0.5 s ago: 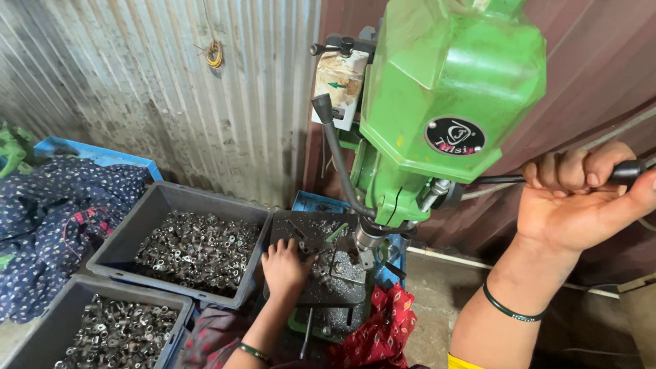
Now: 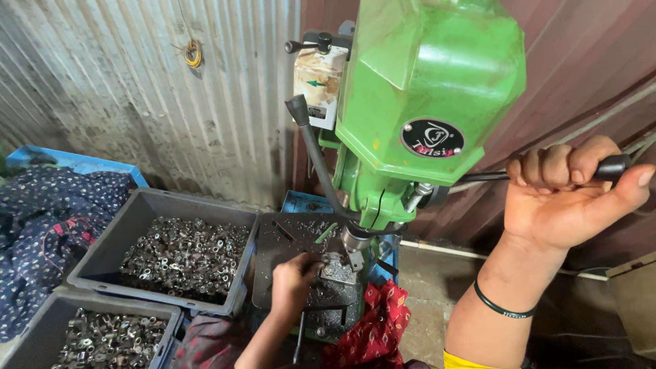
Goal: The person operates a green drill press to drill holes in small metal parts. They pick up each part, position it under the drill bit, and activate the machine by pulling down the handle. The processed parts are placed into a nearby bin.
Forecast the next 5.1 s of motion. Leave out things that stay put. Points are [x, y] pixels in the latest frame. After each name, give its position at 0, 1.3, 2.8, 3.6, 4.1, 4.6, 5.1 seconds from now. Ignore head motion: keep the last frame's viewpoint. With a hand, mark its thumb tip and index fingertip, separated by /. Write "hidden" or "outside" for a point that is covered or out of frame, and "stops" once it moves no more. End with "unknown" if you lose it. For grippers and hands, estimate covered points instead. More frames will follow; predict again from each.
black drill press feed handle: [510, 176] [502, 218] [490, 247] [511, 171] [509, 171] [508, 172] [487, 242]
small metal part: [319, 262] [340, 254] [330, 253] hidden hidden hidden hidden
small metal part: hidden hidden hidden [301, 261] [315, 262] [332, 259] [333, 257]
left hand: [319, 263]/[318, 254] [334, 252]/[329, 249] [326, 254]/[325, 241] [304, 268]/[299, 257] [319, 263]/[312, 251] [332, 262]/[325, 254] [340, 259]/[327, 246]
right hand: [653, 172]/[583, 175] [647, 281]/[566, 253] [576, 335]/[532, 306] [640, 162]/[583, 168] [645, 165]/[578, 169] [647, 171]/[580, 170] [595, 327]/[542, 298]

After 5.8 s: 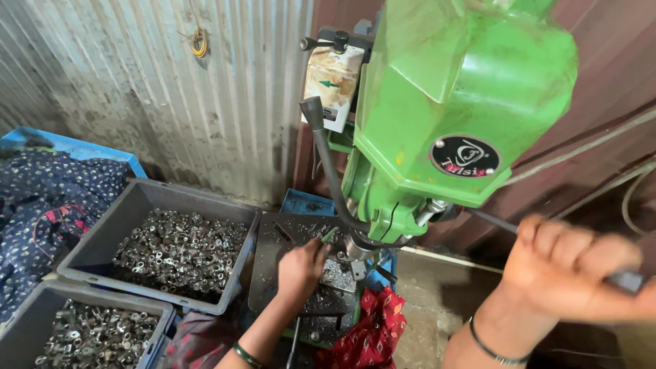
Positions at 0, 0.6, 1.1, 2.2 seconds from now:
black drill press feed handle: [518, 231] [522, 187] [514, 221] [527, 185]
left hand: [328, 248]/[319, 252] [326, 260]/[325, 253] [328, 264]/[331, 255] [277, 254]/[272, 227]
right hand: outside/[591, 273] outside/[588, 199] outside/[587, 259] outside/[612, 185]

